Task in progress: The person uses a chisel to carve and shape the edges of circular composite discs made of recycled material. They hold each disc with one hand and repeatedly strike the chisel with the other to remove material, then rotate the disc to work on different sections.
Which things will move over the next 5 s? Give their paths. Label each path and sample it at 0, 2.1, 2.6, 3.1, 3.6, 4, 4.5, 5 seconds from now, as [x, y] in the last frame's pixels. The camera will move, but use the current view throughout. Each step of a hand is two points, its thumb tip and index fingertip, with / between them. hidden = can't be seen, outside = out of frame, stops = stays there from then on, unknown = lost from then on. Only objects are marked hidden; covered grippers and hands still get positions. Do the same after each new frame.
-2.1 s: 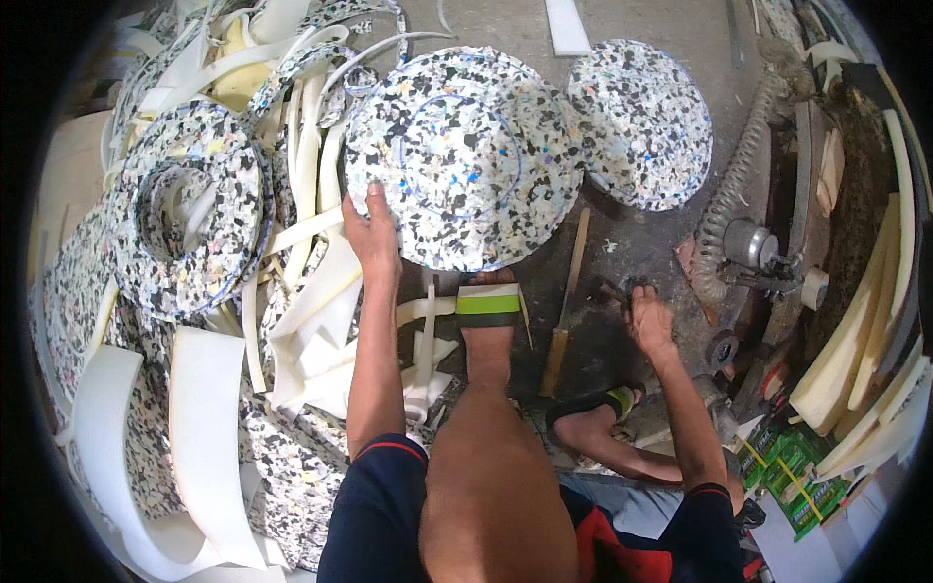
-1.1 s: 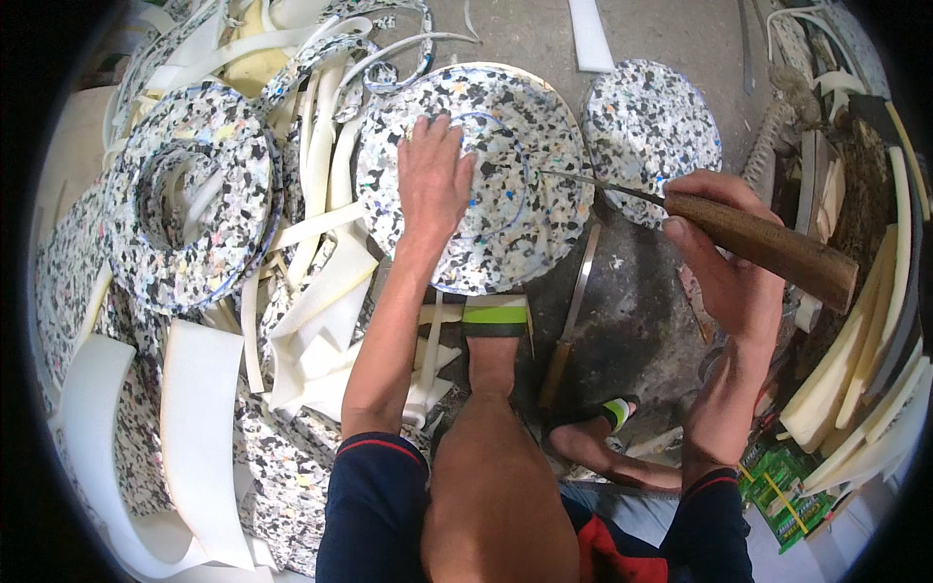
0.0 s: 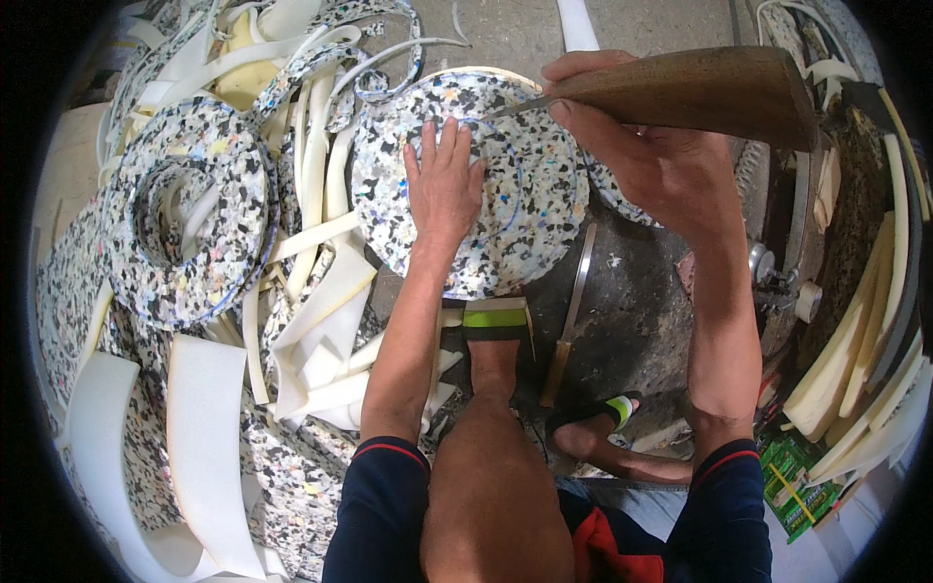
short knife with flat dark wooden handle: [634, 92] [560, 75] [558, 79] [564, 95] [569, 99] [573, 99] [561, 105] [558, 115]
right hand: [563, 113]/[551, 84] [509, 108]/[515, 89] [514, 116]/[516, 98] [517, 120]/[518, 99] [521, 121]/[522, 102] [527, 124]/[527, 105] [526, 123]/[527, 102] [525, 132]/[527, 113]

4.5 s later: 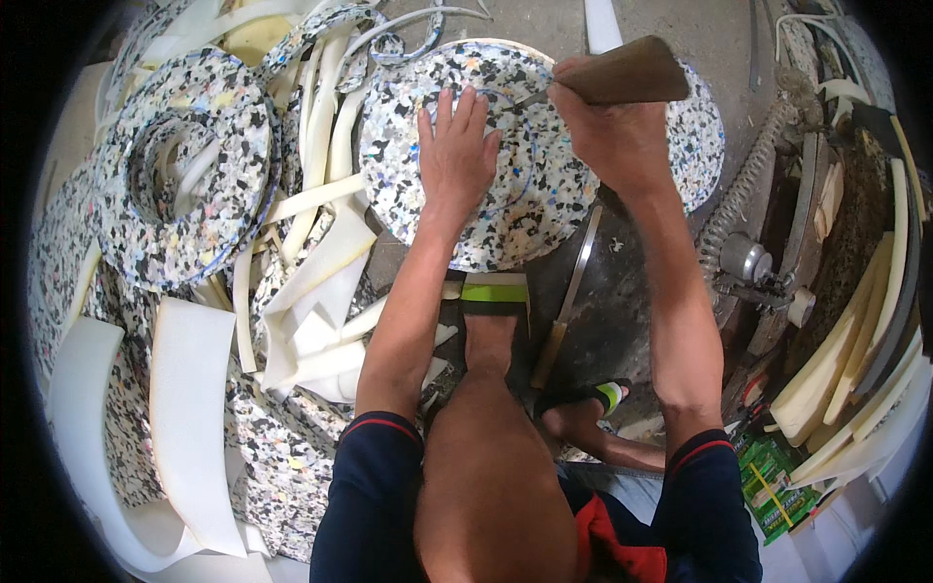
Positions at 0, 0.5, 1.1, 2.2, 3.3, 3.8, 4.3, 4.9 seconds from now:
speckled foam disc with blue inner circle: [480, 156] [479, 155] hidden [463, 153] [463, 151] [468, 102] [490, 134] [495, 129]
short knife with flat dark wooden handle: [595, 80] [590, 89] [615, 101] [650, 295] [648, 305] stops
long knife with round wooden handle: [567, 303] [567, 303] [567, 303] [567, 303] [576, 328] [707, 291] [704, 299] [718, 264]
right hand: [551, 96]/[554, 76] [549, 105]/[552, 87] [558, 108]/[564, 91] [640, 310]/[648, 291] [570, 352]/[563, 331] [703, 302]/[712, 277] [688, 299]/[698, 281] [703, 282]/[723, 241]

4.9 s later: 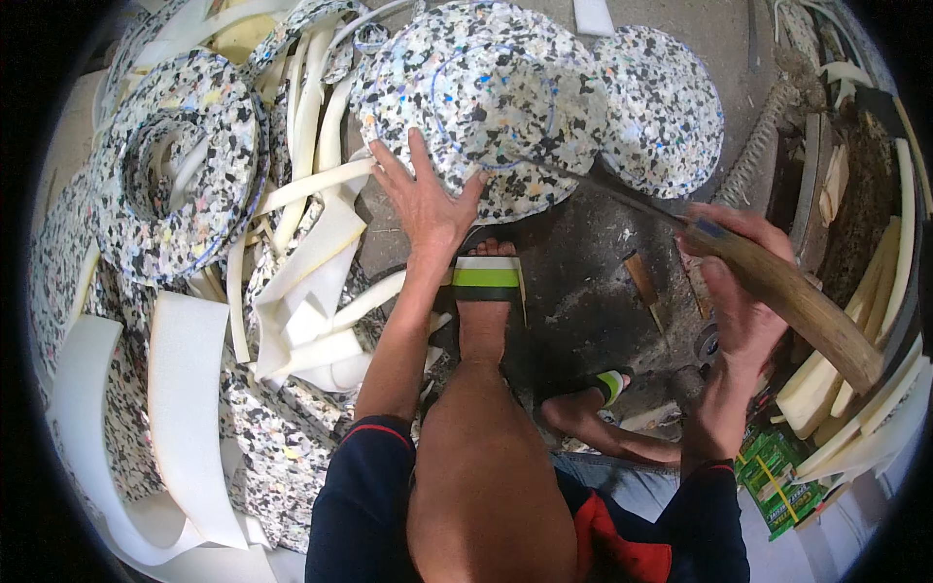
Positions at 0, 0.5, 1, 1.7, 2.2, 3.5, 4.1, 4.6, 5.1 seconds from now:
long knife with round wooden handle: [714, 240] [663, 238] [609, 211] [600, 204] [577, 197] [571, 175] [599, 192] [600, 179] [571, 155]
left hand: [480, 178]/[411, 130] [476, 180]/[412, 131] [488, 193]/[431, 152] [495, 178]/[439, 120] unknown
right hand: [697, 260]/[718, 214] [615, 240]/[628, 196] [560, 207]/[557, 168] [544, 196]/[539, 159] [522, 186]/[521, 155] [515, 177]/[511, 148] [528, 186]/[524, 154] [520, 177]/[518, 140] [493, 163]/[502, 139]

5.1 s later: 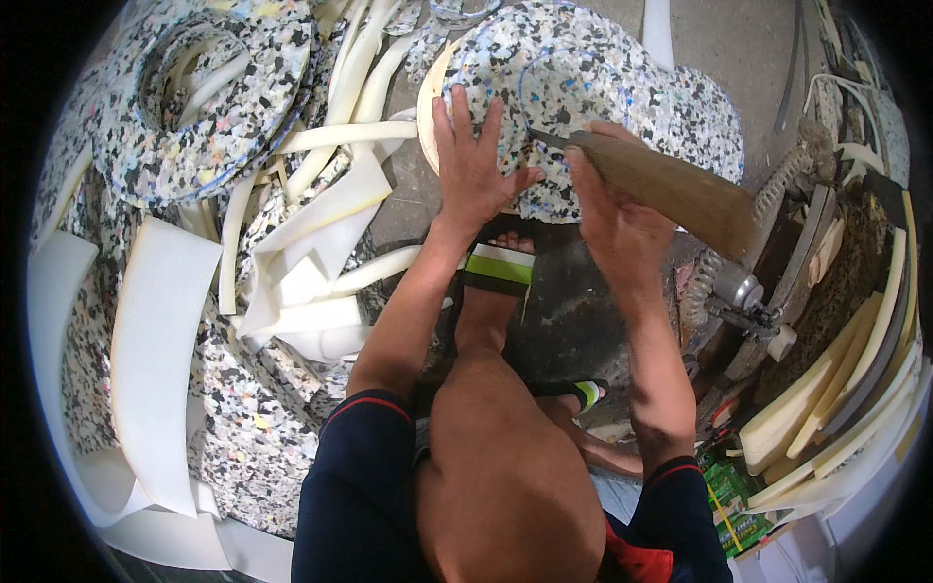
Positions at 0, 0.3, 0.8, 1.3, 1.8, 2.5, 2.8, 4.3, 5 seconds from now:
long knife with round wooden handle: [636, 175] [654, 179] [636, 158] [619, 197] [640, 221] [684, 185] [659, 183] [623, 180] [643, 178]
left hand: [547, 174]/[496, 103] [546, 174]/[498, 103] [543, 173]/[498, 104] [487, 87]/[441, 91] [493, 129]/[454, 119] [530, 160]/[491, 86] [528, 159]/[492, 84] [531, 155]/[491, 85] [539, 159]/[491, 85]
right hand: [573, 163]/[587, 142] [578, 159]/[596, 136] [569, 138]/[590, 110] [571, 168]/[592, 140] [605, 196]/[614, 166] [622, 166]/[624, 136] [611, 171]/[615, 141] [589, 172]/[604, 137] [582, 161]/[594, 136]

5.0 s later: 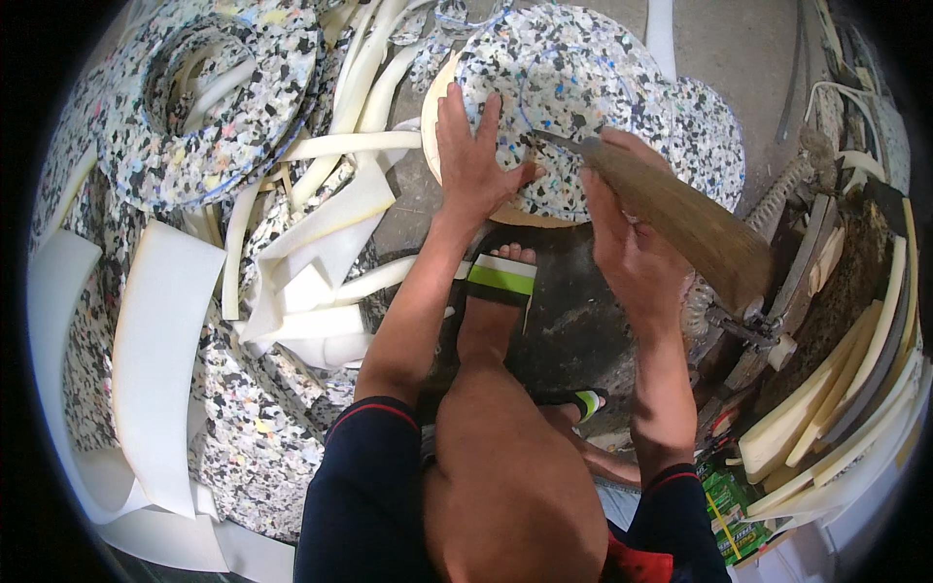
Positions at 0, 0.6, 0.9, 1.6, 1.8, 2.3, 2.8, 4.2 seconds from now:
long knife with round wooden handle: [644, 192] [640, 170] [624, 155] [645, 146] [631, 131] [650, 131] [626, 142] [663, 226]
right hand: [584, 175]/[596, 151] [580, 165]/[593, 136] [574, 151]/[587, 111] [576, 135]/[593, 105] [568, 121]/[584, 97] [585, 113]/[599, 100] [565, 130]/[581, 119] [613, 198]/[627, 170]

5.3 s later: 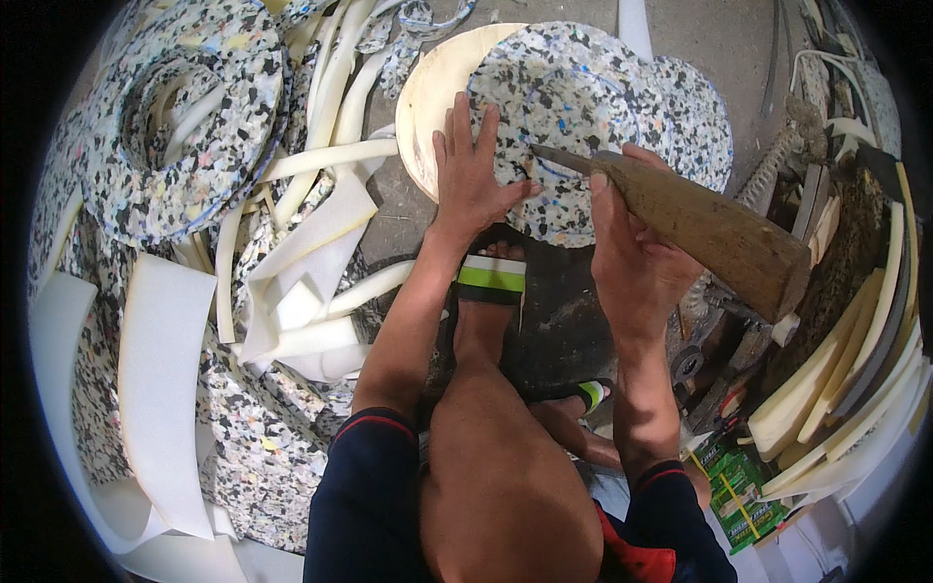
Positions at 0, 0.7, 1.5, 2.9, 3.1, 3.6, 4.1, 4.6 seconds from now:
speckled foam disc with blue inner circle: [564, 130] [567, 126] [569, 124] [545, 106] [542, 105] [553, 108] stops
long knife with round wooden handle: [659, 206] [641, 176] [631, 157] [633, 237] [628, 212] [643, 202] [646, 206] [663, 207]
left hand: [537, 188]/[490, 108] [543, 190]/[490, 110] [543, 188]/[491, 107] [494, 172]/[437, 122] [517, 179]/[462, 105] [538, 187]/[481, 117] [542, 184]/[479, 116] [549, 188]/[480, 119]
right hand: [589, 183]/[610, 151] [578, 158]/[600, 127] [584, 140]/[605, 119] [593, 224]/[598, 186] [589, 206]/[594, 169] [603, 199]/[608, 163] [607, 188]/[609, 158] [601, 185]/[608, 161]

